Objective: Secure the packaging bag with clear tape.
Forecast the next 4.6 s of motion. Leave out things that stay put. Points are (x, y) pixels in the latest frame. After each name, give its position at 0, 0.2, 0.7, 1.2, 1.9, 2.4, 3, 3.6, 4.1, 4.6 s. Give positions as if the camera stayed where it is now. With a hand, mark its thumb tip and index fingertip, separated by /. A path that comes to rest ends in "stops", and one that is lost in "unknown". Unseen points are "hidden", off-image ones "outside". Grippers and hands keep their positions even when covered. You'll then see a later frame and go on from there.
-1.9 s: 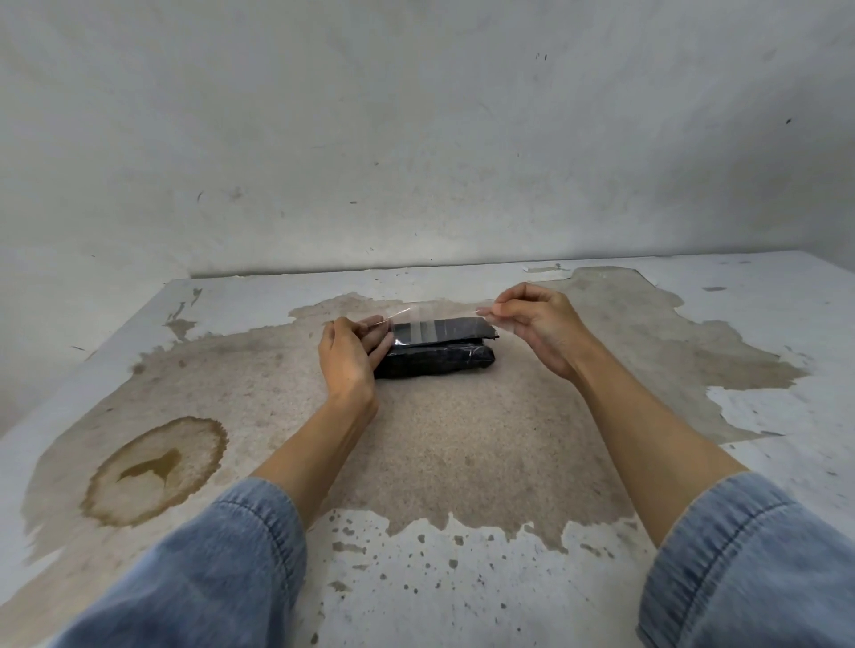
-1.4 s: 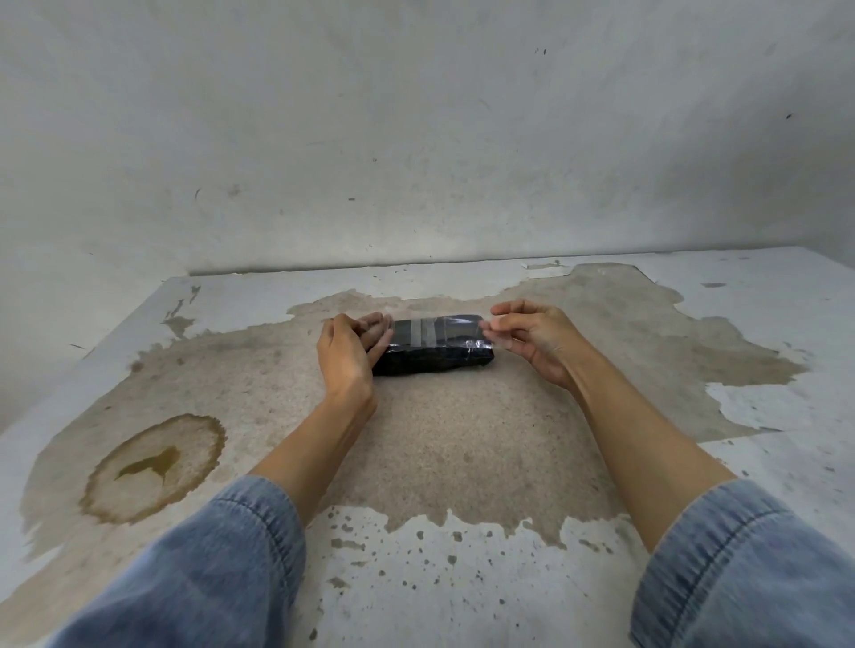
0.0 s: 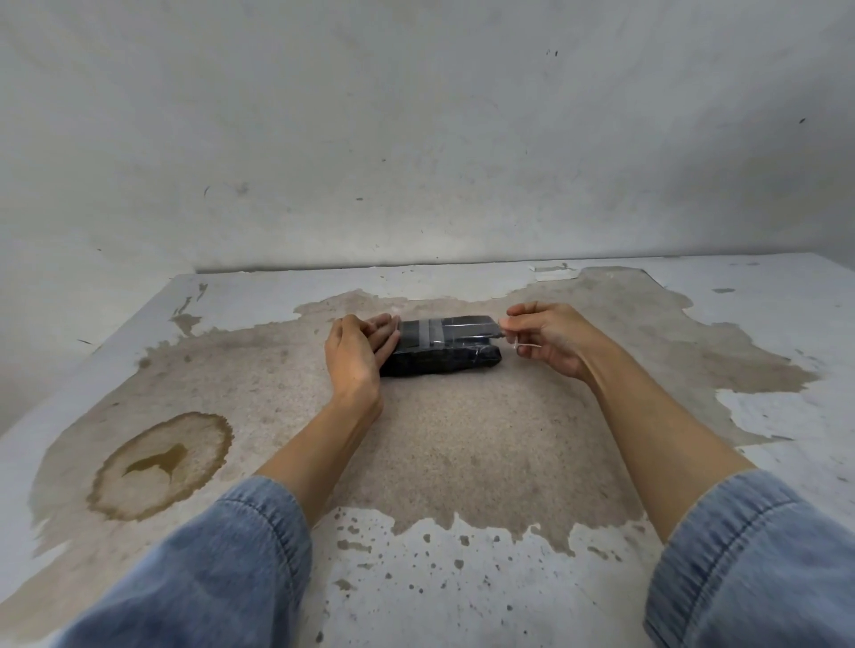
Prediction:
right hand: (497, 327)/(507, 314) (494, 331)/(505, 319) (491, 336)/(500, 333) (491, 338)/(504, 328) (492, 347)/(498, 345) (491, 347)/(503, 340) (497, 341)/(502, 331) (501, 346)/(510, 336) (503, 326)/(514, 312) (491, 334)/(498, 340)

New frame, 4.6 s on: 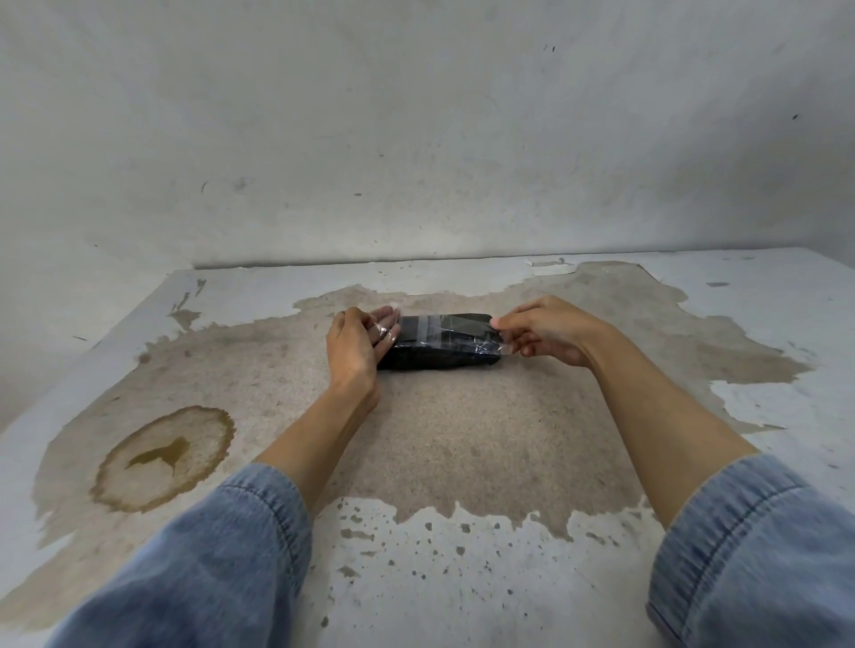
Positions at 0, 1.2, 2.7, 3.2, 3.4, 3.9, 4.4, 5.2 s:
strip of clear tape: (438, 333) (440, 335) (440, 328) (441, 326) (439, 320) (438, 307) (437, 301) (434, 312)
left hand: (363, 324)/(378, 311) (362, 324)/(379, 312) (362, 323)/(372, 311) (363, 319)/(372, 312) (364, 316)/(369, 313) (363, 317)/(373, 310) (364, 317)/(376, 308) (364, 303)/(374, 310)
right hand: (490, 328)/(496, 334) (499, 335)/(509, 332) (496, 324)/(502, 330) (495, 323)/(507, 327) (498, 311)/(514, 315) (497, 279)/(503, 281) (495, 278)/(497, 271) (493, 313)/(489, 308)

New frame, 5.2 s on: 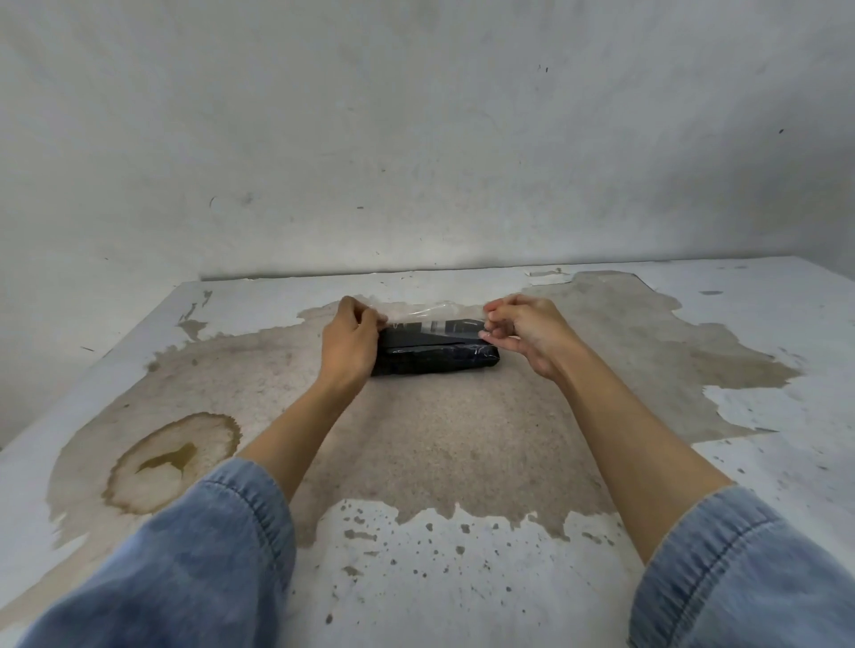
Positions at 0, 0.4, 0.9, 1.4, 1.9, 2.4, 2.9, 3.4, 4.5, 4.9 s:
strip of clear tape: (434, 321) (425, 334) (422, 330) (421, 327) (424, 338) stops
left hand: (366, 312)/(376, 319) (366, 336)/(366, 349) (363, 327)/(363, 327) (364, 332)/(366, 320) (367, 334)/(366, 346) (373, 329)/(367, 349) (384, 338)/(372, 345) (382, 339)/(370, 345) (381, 346)/(371, 350) (386, 348)/(354, 357)
right hand: (492, 321)/(487, 316) (485, 319)/(479, 315) (479, 320)/(478, 314) (480, 315)/(479, 311) (481, 320)/(479, 317) (469, 325)/(478, 317) (473, 327)/(484, 319) stops

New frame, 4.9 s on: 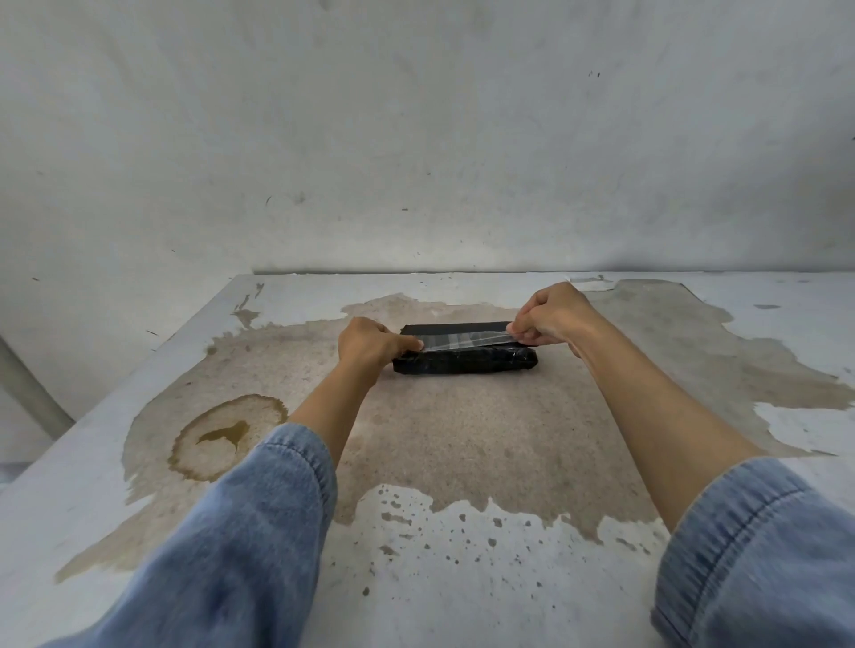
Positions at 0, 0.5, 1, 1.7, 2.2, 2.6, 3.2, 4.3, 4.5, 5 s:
strip of clear tape: (464, 341) (464, 344) (465, 343) (469, 340) (471, 340) (470, 341) (473, 342) (482, 347) stops
left hand: (425, 344)/(395, 351) (422, 341)/(390, 336) (420, 340)/(423, 339) (473, 385)/(430, 321) (468, 386)/(435, 318) (473, 382)/(435, 320) (487, 388)/(454, 317) (480, 354)/(504, 305) (480, 356)/(502, 309) (477, 357)/(495, 307)
right hand: (511, 333)/(521, 326) (510, 333)/(519, 324) (510, 330)/(520, 323) (522, 333)/(524, 332) (528, 327)/(531, 329) (531, 335)/(535, 341) (529, 340)/(538, 343) (532, 350)/(539, 350) (532, 350)/(538, 352) (485, 356)/(496, 331)

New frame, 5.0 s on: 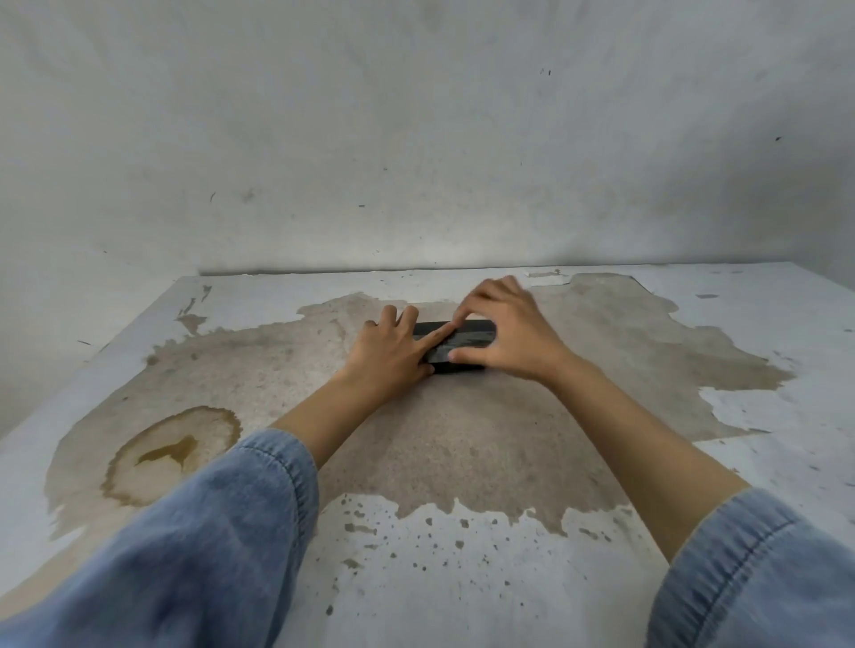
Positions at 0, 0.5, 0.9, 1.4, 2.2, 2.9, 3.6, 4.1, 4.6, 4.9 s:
black plastic-wrapped package: (440, 347) (433, 348) (433, 348) (427, 349) (420, 349) (424, 347) (431, 346) stops
strip of clear tape: (442, 347) (434, 351) (434, 348) (427, 350) (420, 349) (424, 349) (431, 346) stops
left hand: (440, 355)/(456, 305) (423, 386)/(427, 333) (433, 365)/(435, 314) (404, 376)/(422, 339) (403, 381)/(415, 362) (397, 363)/(397, 335) (381, 361)/(399, 330) (377, 372)/(397, 336) (377, 375)/(374, 325) (349, 340)/(368, 333)
right hand: (448, 354)/(457, 328) (452, 365)/(453, 351) (453, 360)/(457, 360) (451, 361)/(458, 362) (437, 360)/(450, 357) (447, 361)/(448, 341) (470, 357)/(469, 338) (477, 349)/(468, 333) (394, 356)/(393, 349) (389, 361)/(378, 347)

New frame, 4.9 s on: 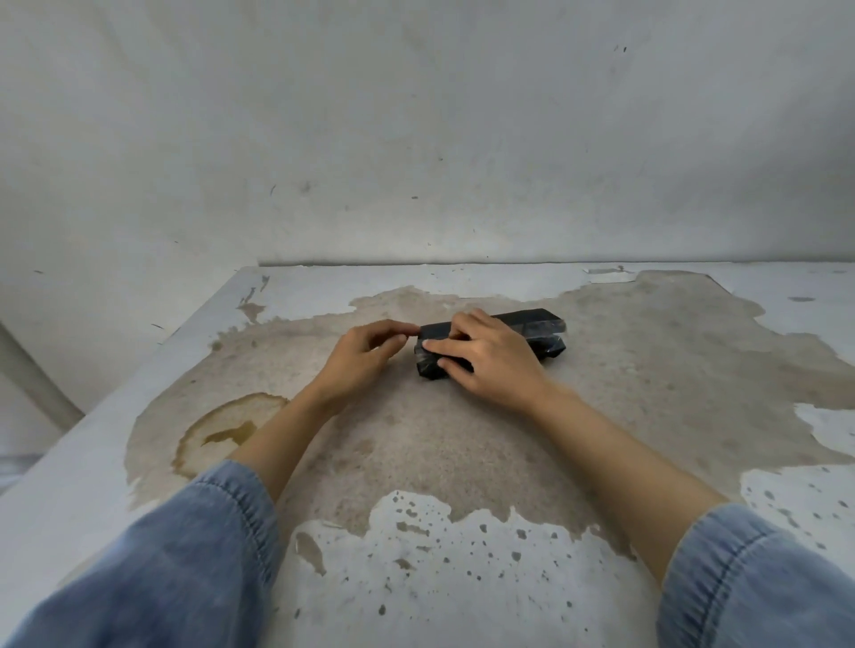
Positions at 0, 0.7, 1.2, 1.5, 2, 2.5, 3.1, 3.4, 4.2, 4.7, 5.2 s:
left hand: (402, 334)/(421, 328) (418, 334)/(430, 326) (415, 330)/(427, 330) (415, 326)/(430, 327) (413, 325)/(429, 327) (416, 327)/(429, 327) (450, 315)/(472, 300) (507, 340)/(516, 316) (505, 341)/(522, 319) (505, 340)/(525, 317) (505, 338)/(519, 310)
right hand: (442, 357)/(431, 342) (421, 358)/(426, 351) (425, 362)/(430, 329) (425, 359)/(426, 344) (415, 357)/(432, 355) (423, 358)/(437, 332) (522, 352)/(527, 338) (537, 346)/(544, 334) (537, 351)/(543, 344) (546, 349)/(545, 348) (547, 348)/(553, 345)

